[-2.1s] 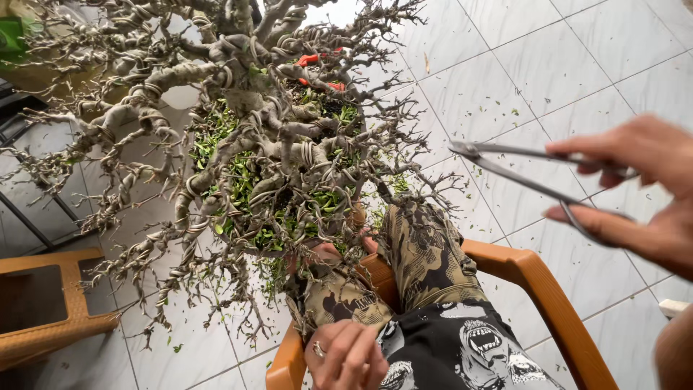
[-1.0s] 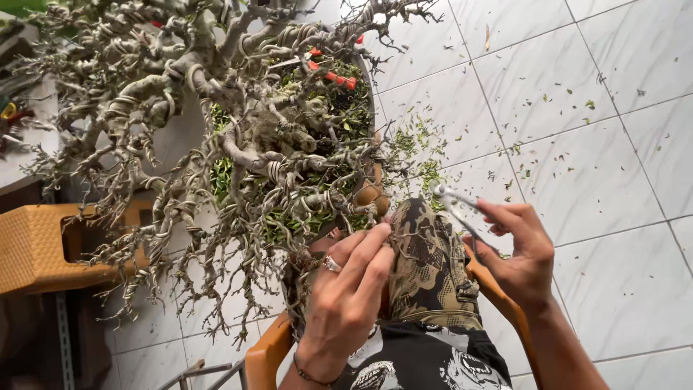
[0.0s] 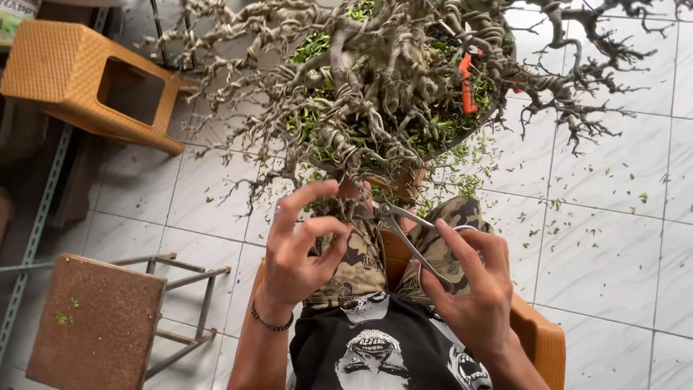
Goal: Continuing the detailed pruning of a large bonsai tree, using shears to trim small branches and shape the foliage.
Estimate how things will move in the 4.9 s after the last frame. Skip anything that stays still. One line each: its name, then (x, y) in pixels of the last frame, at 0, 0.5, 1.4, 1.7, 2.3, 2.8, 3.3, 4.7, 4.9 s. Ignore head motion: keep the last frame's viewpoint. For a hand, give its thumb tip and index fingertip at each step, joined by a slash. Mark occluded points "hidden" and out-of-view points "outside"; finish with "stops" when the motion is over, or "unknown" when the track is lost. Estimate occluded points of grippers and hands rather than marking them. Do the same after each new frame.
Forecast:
steel loop-handled bonsai cutters: (420, 238) (399, 232) (398, 234) (406, 245) (402, 235) (402, 233) (401, 229) (407, 223) (408, 222)
large wired bonsai tree in a round pot: (390, 76) (361, 81) stops
left hand: (343, 228)/(342, 230) (350, 231)/(333, 198) (334, 230)/(323, 194) (334, 226)/(318, 187) (336, 224)/(330, 180) (340, 209)/(334, 190) (343, 210)/(331, 193) stops
right hand: (423, 264)/(445, 224) (403, 260)/(424, 222) (411, 258)/(414, 227) (410, 282)/(425, 234) (409, 268)/(425, 222) (409, 266)/(423, 220) (416, 262)/(425, 221) (428, 259)/(422, 211) (433, 254)/(423, 215)

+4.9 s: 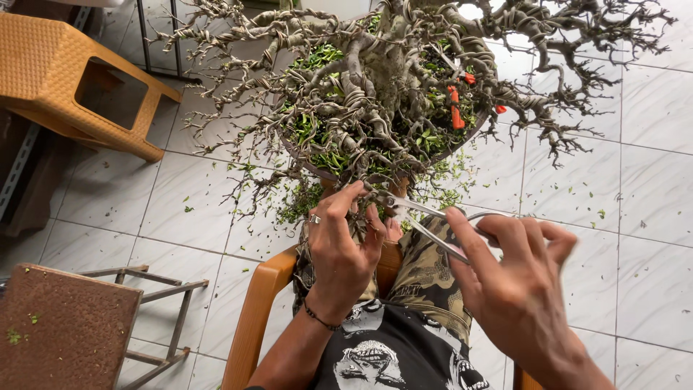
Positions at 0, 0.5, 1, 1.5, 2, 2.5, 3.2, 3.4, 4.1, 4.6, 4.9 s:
steel loop-handled bonsai cutters: (433, 222) (466, 221) (474, 266) (452, 275) (484, 227) (481, 208) (425, 210) (423, 212) (450, 222) stops
large wired bonsai tree in a round pot: (383, 87) (383, 87) (383, 87) (384, 81) (398, 86) (397, 86) (383, 88) (377, 85) stops
left hand: (373, 208)/(359, 190) (375, 203)/(352, 176) (327, 193)/(351, 178) (355, 211)/(374, 168) (442, 215)/(451, 169) (427, 217)/(430, 165) (357, 214)/(374, 176) (360, 214)/(375, 176) (356, 215)/(374, 178) stops
right hand: (453, 255)/(452, 215) (472, 253)/(503, 207) (474, 296)/(486, 265) (454, 306)/(461, 277) (478, 250)/(502, 220) (481, 224)/(510, 200) (426, 233)/(449, 207) (429, 235)/(455, 208) (449, 249)/(476, 231) (463, 256)/(471, 215) (465, 262)/(471, 217)

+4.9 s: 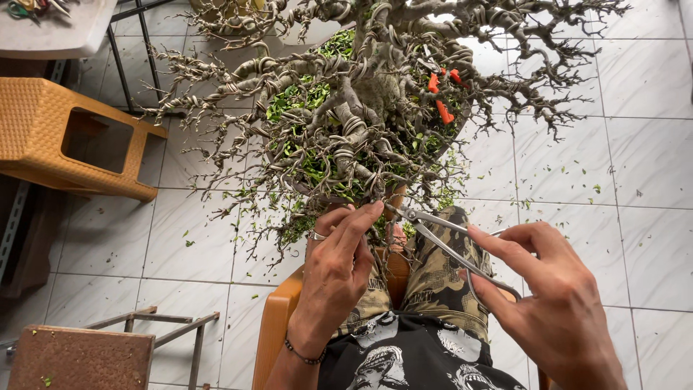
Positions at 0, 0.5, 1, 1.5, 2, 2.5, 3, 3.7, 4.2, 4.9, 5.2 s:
steel loop-handled bonsai cutters: (455, 241) (448, 231) (450, 231) (468, 241) (448, 219) (427, 210) (433, 190) (469, 285) (417, 255) (417, 247) (446, 269)
left hand: (364, 240)/(379, 204) (363, 241)/(384, 207) (361, 239)/(385, 210) (370, 240)/(367, 197) (366, 239)/(371, 210) (365, 239)/(366, 208) (365, 240)/(366, 209) (369, 255)/(374, 228) (371, 256)/(375, 230) (372, 255)/(375, 229) (386, 258)/(388, 224)
right hand: (475, 274)/(474, 230) (467, 265)/(465, 222) (469, 261)/(464, 221) (484, 273)/(484, 232) (485, 264)/(459, 200) (482, 235)/(434, 182) (442, 204)/(450, 180) (484, 312)/(466, 281) (412, 266)/(408, 228) (421, 261)/(419, 240) (435, 278)/(434, 252)

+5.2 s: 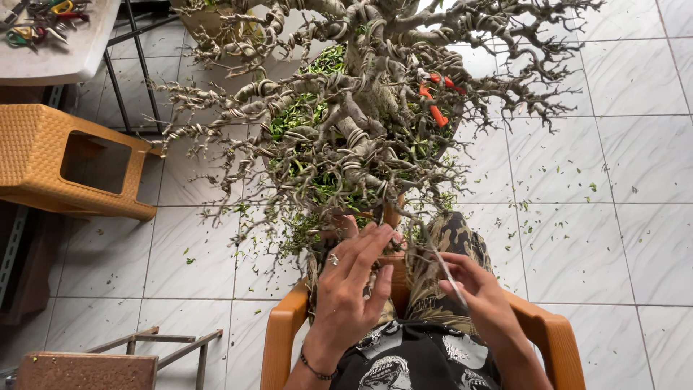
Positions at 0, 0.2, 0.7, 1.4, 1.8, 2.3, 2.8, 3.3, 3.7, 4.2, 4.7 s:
steel loop-handled bonsai cutters: (448, 275) (525, 279) (471, 260) (451, 253) (453, 247) (445, 243) (442, 239) stops
large wired bonsai tree in a round pot: (357, 115) (361, 118) (371, 119) stops
left hand: (389, 267)/(390, 233) (429, 277)/(428, 236) (391, 318)/(410, 310) (348, 299)/(363, 295) (349, 297)/(364, 292) (362, 311)/(366, 298) (491, 290)/(409, 219) (467, 278)/(426, 228) (465, 278)/(434, 230) (463, 278)/(447, 219) (461, 277)/(448, 216)
right hand: (439, 285)/(436, 259) (546, 323)/(489, 285) (484, 270)/(433, 262) (451, 270)/(430, 266) (469, 249)/(416, 252) (463, 241)/(409, 238) (440, 255)/(419, 246) (439, 257)/(412, 242) (436, 255)/(423, 260) (439, 261)/(411, 245) (430, 257)/(417, 255)

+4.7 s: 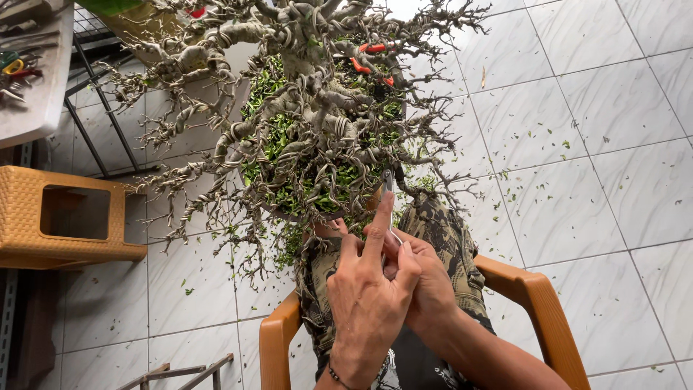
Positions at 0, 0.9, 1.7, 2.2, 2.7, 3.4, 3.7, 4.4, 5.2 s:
steel loop-handled bonsai cutters: (390, 220) (487, 288) (426, 263) (425, 282) (406, 278) (408, 268) (405, 268) (406, 280) (392, 277)
left hand: (408, 251)/(386, 195) (351, 307)/(350, 285) (329, 289)/(327, 282) (320, 288)/(318, 274) (342, 266)/(343, 238) (342, 265)/(345, 236) (341, 264)/(344, 237) (340, 267)/(340, 243) (373, 308)/(361, 288)
right hand: (383, 238)/(370, 239) (500, 314)/(459, 287) (421, 279)/(409, 248) (428, 299)/(415, 291) (430, 268)/(381, 286) (430, 250)/(383, 274) (423, 260)/(375, 275) (413, 291)/(376, 295) (387, 287)/(371, 285)

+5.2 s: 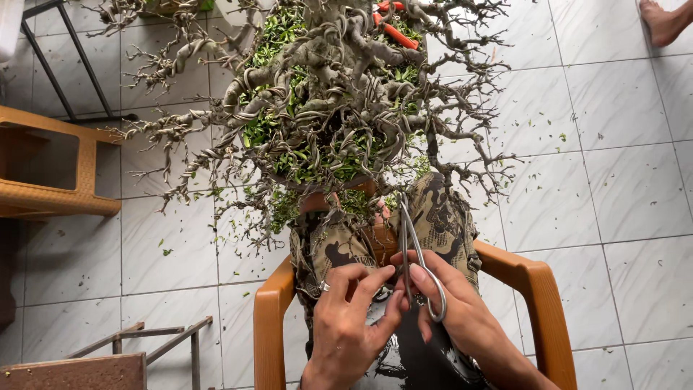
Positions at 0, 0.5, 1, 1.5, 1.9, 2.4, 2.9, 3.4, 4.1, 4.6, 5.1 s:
steel loop-handled bonsai cutters: (417, 258) (416, 255) (422, 255) (421, 263) (410, 255) (409, 255) (406, 276) (429, 265) (423, 261) (421, 261) (436, 289)
left hand: (399, 290)/(389, 268) (408, 298)/(400, 275) (438, 338)/(420, 280) (403, 292)/(392, 254) (390, 252)/(389, 225) (389, 253)/(388, 226) (387, 254)/(388, 227) (385, 253)/(388, 228) (383, 255)/(385, 227) (380, 257)/(384, 229) (388, 258)/(388, 232)
right hand: (414, 269)/(391, 265) (412, 267)/(392, 263) (419, 272)/(407, 271) (420, 280)/(400, 265) (407, 271)/(391, 255) (399, 273)/(396, 263) (404, 292)/(387, 280) (429, 274)/(402, 268) (420, 269)/(400, 268) (415, 270)/(399, 271) (421, 309)/(413, 279)

